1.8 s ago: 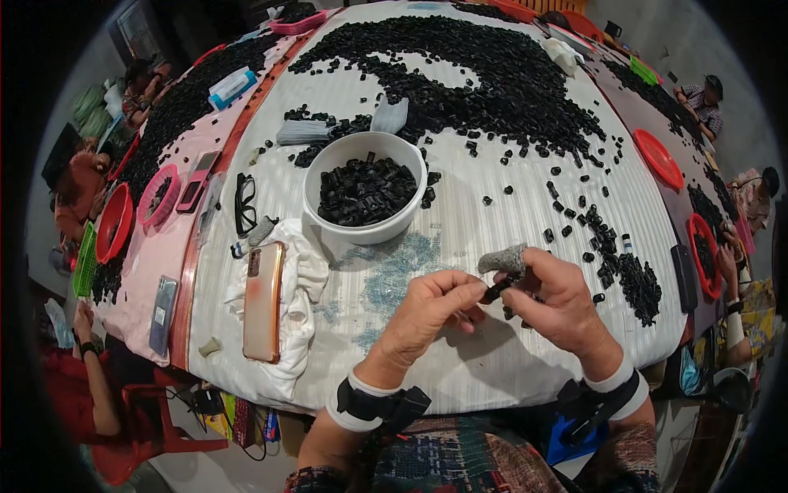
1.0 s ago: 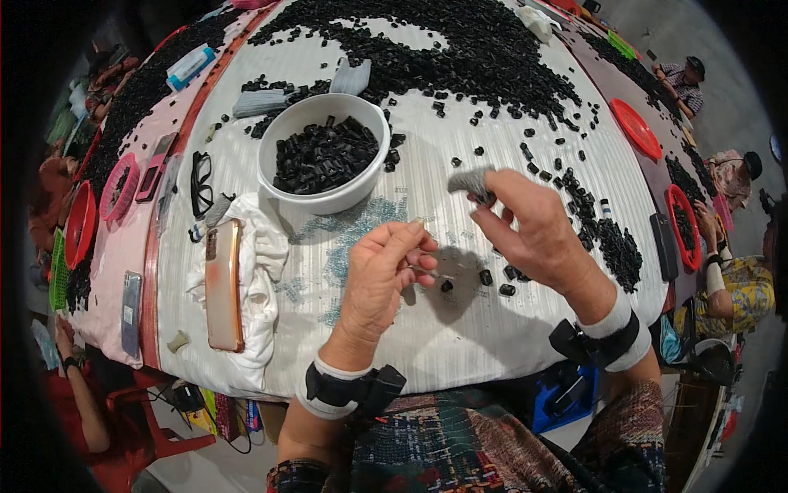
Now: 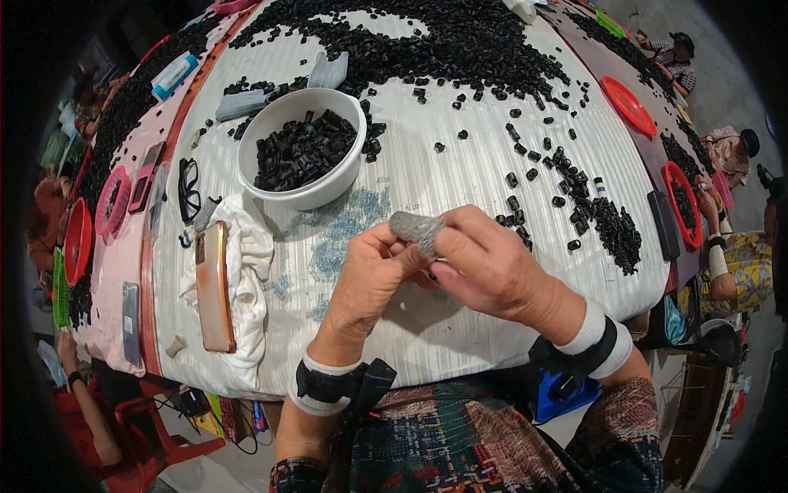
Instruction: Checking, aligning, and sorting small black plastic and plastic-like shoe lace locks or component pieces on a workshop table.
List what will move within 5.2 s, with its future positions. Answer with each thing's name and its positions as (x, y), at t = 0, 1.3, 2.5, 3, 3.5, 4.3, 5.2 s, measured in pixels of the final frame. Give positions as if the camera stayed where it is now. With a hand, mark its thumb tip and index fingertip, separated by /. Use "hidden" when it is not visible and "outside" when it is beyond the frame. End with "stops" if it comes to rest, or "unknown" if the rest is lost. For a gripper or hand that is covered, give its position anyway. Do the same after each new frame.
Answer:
small black plastic piece: (432, 276) (432, 276) (432, 276) (432, 276) (437, 258) (446, 220) (427, 226)
left hand: (429, 243)/(432, 239) (441, 259)/(435, 253) (415, 232)/(418, 220) (401, 222)/(404, 212) unknown
right hand: (446, 263)/(437, 239) (456, 259)/(449, 236) (495, 215)/(488, 193) (507, 236)/(502, 221) (444, 276)/(441, 267) (461, 224)/(461, 191) (447, 238)/(445, 218)

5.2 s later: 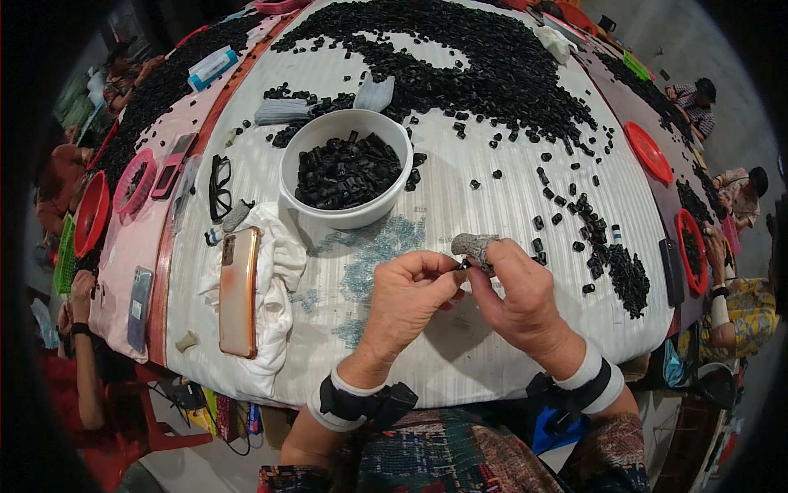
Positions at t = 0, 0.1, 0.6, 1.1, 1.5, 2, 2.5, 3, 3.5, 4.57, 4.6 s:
right hand: (479, 273)/(482, 255) (472, 281)/(480, 255) (455, 293)/(471, 269) (462, 291)/(476, 273) (470, 287)/(482, 270) (469, 288)/(482, 276) (469, 291)/(481, 276) (465, 297)/(476, 270) (480, 272)/(481, 266) (482, 272)/(485, 254) (482, 271)/(485, 253)

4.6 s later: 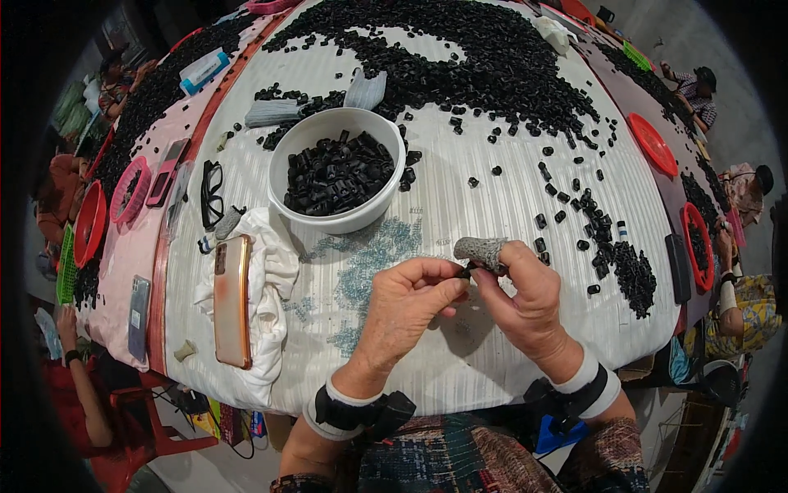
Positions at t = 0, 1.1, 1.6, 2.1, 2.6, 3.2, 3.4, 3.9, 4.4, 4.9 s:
right hand: (480, 271)/(483, 253) (475, 274)/(472, 255) (470, 271)/(472, 244) (482, 267)/(486, 237) (475, 269)/(477, 247) (476, 273)/(479, 261) (469, 283)/(475, 258) (447, 296)/(464, 264) (456, 293)/(471, 273) (459, 292)/(472, 278)

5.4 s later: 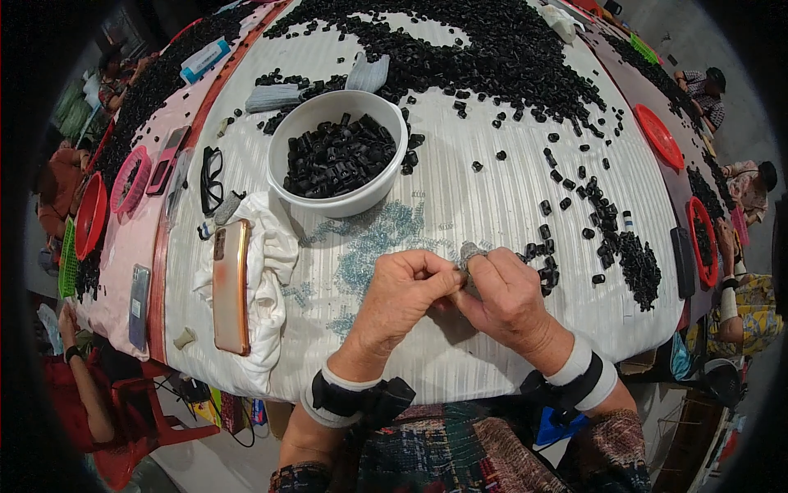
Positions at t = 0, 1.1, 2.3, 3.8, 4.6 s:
small black plastic cap: (464, 277) (478, 267) (470, 265) (464, 267) (457, 262)
left hand: (458, 272)/(457, 278) (472, 279)/(471, 268) (465, 273)/(464, 263) (462, 277)/(462, 271) (450, 262)/(453, 258)
right hand: (463, 284)/(473, 271) (484, 273)/(484, 247) (495, 254)/(496, 229) (484, 272)/(480, 255) (449, 284)/(462, 252)

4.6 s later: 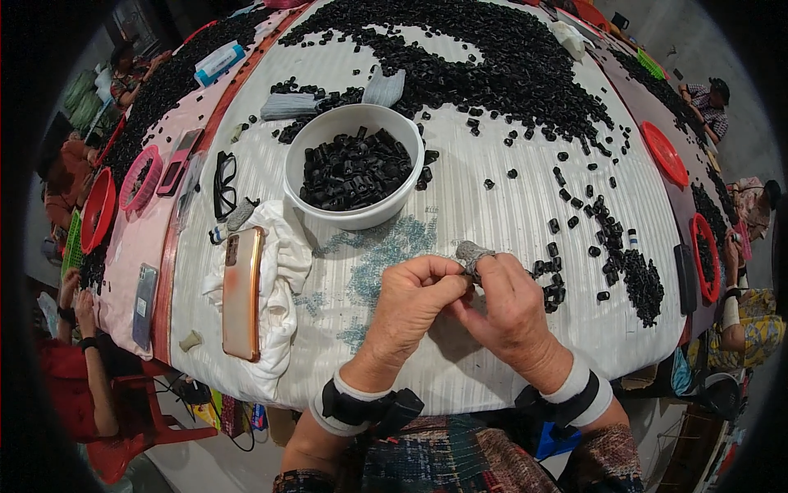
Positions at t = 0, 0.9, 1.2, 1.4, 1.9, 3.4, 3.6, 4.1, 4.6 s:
small black plastic cap: (469, 277) (477, 286) (479, 288) (478, 284) (487, 296) hidden hidden hidden hidden
left hand: (462, 277)/(465, 273) (469, 280)/(471, 280) (472, 286)/(475, 285) (470, 283)/(472, 283) (480, 294)/(482, 300) (427, 240)/(437, 254) (444, 254)/(448, 266) (465, 282)/(466, 286) (471, 276)/(471, 273)
right hand: (460, 298)/(475, 267) (469, 292)/(485, 279) (472, 300)/(491, 279) (472, 301)/(493, 280) (485, 307)/(495, 286) (525, 261)/(516, 241) (560, 250)/(551, 231) (561, 228)/(562, 212) (549, 231)/(545, 203)

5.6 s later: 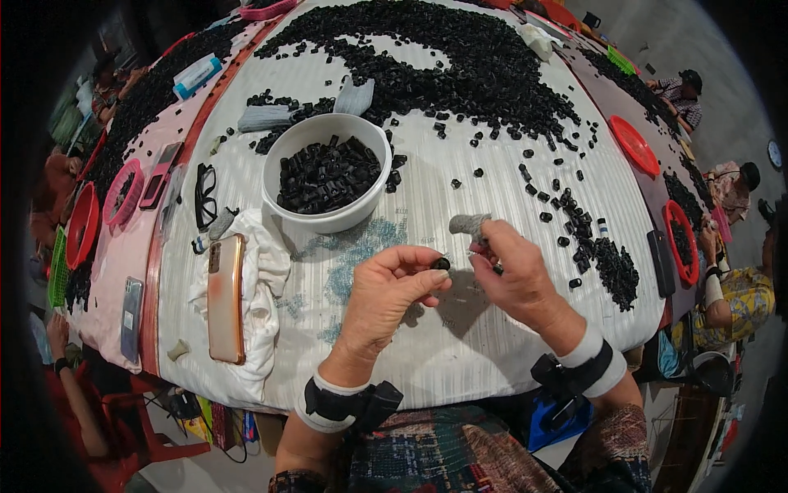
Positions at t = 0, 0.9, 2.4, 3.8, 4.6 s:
small black plastic cap: (441, 264) (444, 265) (446, 267) (419, 243) (430, 256)
left hand: (437, 273)/(434, 258) (443, 275)/(442, 261) (440, 276)/(441, 261) (416, 253)/(414, 240) (426, 264)/(426, 254)
right hand: (480, 258)/(471, 232) (465, 270)/(458, 251) (465, 270)/(465, 251) (492, 242)/(486, 226) (466, 186)/(456, 177)

